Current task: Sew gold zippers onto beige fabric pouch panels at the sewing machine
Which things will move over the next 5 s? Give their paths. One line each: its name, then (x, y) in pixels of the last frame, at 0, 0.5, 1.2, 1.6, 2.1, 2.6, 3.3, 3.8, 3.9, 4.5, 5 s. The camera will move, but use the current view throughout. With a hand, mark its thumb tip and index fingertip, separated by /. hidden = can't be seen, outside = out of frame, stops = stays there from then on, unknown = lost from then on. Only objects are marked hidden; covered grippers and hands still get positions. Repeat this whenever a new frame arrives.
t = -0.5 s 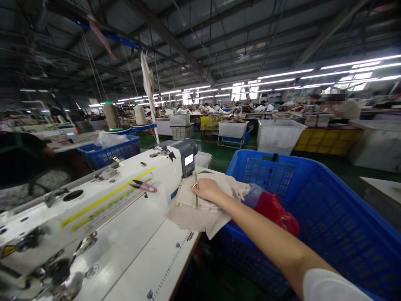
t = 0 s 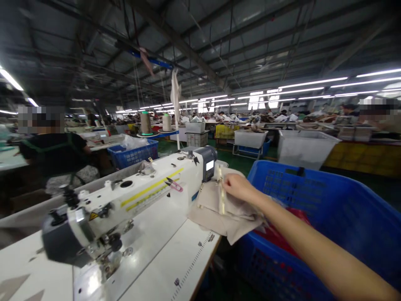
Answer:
beige pouch panel with gold zipper: (224, 203) outside outside outside outside outside outside outside outside outside outside
right hand: (223, 186)/(225, 190) outside (154, 293)/(159, 293) (160, 263)/(166, 267) (163, 268)/(168, 269) (176, 274)/(176, 273) outside outside outside outside outside

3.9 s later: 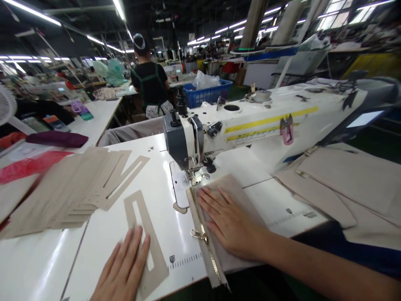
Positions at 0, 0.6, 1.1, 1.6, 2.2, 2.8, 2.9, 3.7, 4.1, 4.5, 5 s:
beige pouch panel with gold zipper: (226, 224) (226, 224) (227, 223) (227, 220) (226, 215) (229, 221) (228, 220) (218, 192) (221, 193) (223, 196) (222, 196)
beige slotted zipper facing strip: (145, 241) (143, 244) (203, 242) (194, 236) (188, 231) (196, 233) (198, 231) (201, 207) (202, 209) (203, 210) (200, 209)
left hand: (156, 299)/(151, 243) (128, 243)/(138, 223) (190, 218)/(198, 204) (185, 217)/(195, 203) (180, 214)/(198, 199) (186, 215)/(198, 199) (186, 215)/(197, 200) (190, 195)/(197, 183) (191, 196)/(197, 184) (193, 193)/(197, 183) (193, 191)/(200, 181)
right hand: (208, 222)/(197, 200) (208, 222)/(196, 198) (208, 221)/(195, 197) (206, 219)/(193, 198) (208, 216)/(196, 194) (206, 220)/(196, 195) (207, 221)/(194, 197) (207, 200)/(193, 180) (210, 199)/(194, 180) (211, 197)/(195, 181) (207, 198)/(194, 181)

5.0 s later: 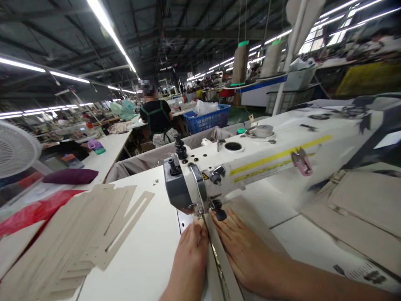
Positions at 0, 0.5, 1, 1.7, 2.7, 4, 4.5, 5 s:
beige pouch panel with gold zipper: (241, 247) (232, 227) (238, 233) (239, 229) (232, 218) (237, 218) (235, 218) (233, 212)
beige slotted zipper facing strip: (216, 261) (213, 249) (206, 230) (213, 239) (210, 228) (213, 226) (209, 229) (209, 224)
left hand: (205, 239)/(212, 224) (200, 237)/(207, 227) (198, 239)/(205, 234) (205, 255)/(215, 244) (202, 233)/(210, 231) (198, 246)/(212, 237) (202, 248)/(212, 241) (205, 234)/(210, 229)
right hand: (223, 249)/(205, 224) (210, 230)/(201, 216) (206, 259)/(202, 243) (226, 241)/(214, 229) (213, 218)/(213, 222) unknown

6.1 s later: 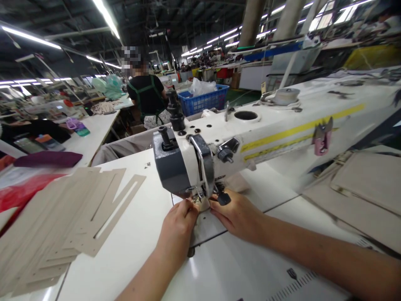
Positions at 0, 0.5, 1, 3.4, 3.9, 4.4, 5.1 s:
beige pouch panel with gold zipper: (226, 188) (226, 186) (226, 185) (232, 235) (237, 226) (241, 241) (241, 241)
beige slotted zipper facing strip: (202, 201) (200, 201) (199, 201) (226, 195) (235, 204) (220, 205) (235, 191)
left hand: (197, 213)/(201, 213) (195, 210)/(198, 211) (193, 210)/(199, 211) (177, 225)/(190, 237) (243, 259)/(256, 245) (191, 221)/(197, 213) (197, 217)/(202, 210)

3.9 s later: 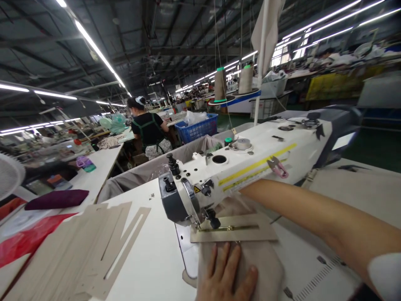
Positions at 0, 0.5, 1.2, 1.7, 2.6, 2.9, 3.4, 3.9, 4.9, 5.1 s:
beige pouch panel with gold zipper: (237, 249) (239, 263) (242, 264) (242, 260) (237, 255) (234, 254) (226, 276) (221, 297) (240, 254) (231, 243)
beige slotted zipper facing strip: (233, 227) (219, 229) (232, 215) (232, 211) (228, 210) (228, 209) (221, 256) (221, 264) (233, 261) (206, 253)
left hand: (247, 284)/(254, 267) (195, 248)/(200, 239) (200, 244)/(204, 237) (202, 242)/(204, 235) (199, 235)/(201, 236) (198, 234)/(201, 236) (204, 277)/(215, 273) (195, 246)/(198, 248) (195, 249)/(199, 250) (197, 277)/(206, 280)

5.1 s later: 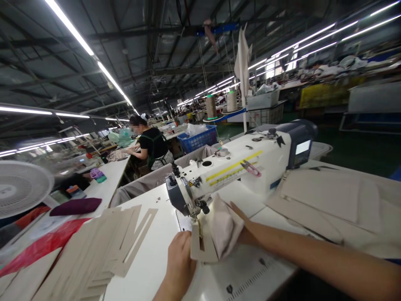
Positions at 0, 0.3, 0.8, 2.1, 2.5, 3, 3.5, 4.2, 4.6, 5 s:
beige pouch panel with gold zipper: (221, 227) (230, 242) (236, 248) (232, 239) (228, 233) (229, 234) (223, 224) (223, 223) (221, 221) (219, 216)
beige slotted zipper facing strip: (202, 236) (210, 253) (214, 261) (214, 256) (211, 253) (215, 253) (209, 237) (207, 234) (204, 233) (202, 226)
left hand: (194, 247)/(200, 250) (195, 248)/(205, 237) (197, 245)/(205, 238) (198, 236)/(205, 230) (197, 235)/(203, 227) (201, 244)/(207, 236) (199, 233)/(204, 228) (195, 236)/(202, 231) (200, 244)/(205, 233) (198, 239)/(204, 229)
right hand: (213, 223)/(213, 216) (223, 219)/(216, 207) (220, 204)/(222, 204) (211, 232)/(201, 226) (208, 233)/(202, 230) (213, 240)/(202, 229) (204, 224)/(198, 225) (204, 214)/(202, 217) (214, 262)/(203, 237) (213, 244)/(201, 230)

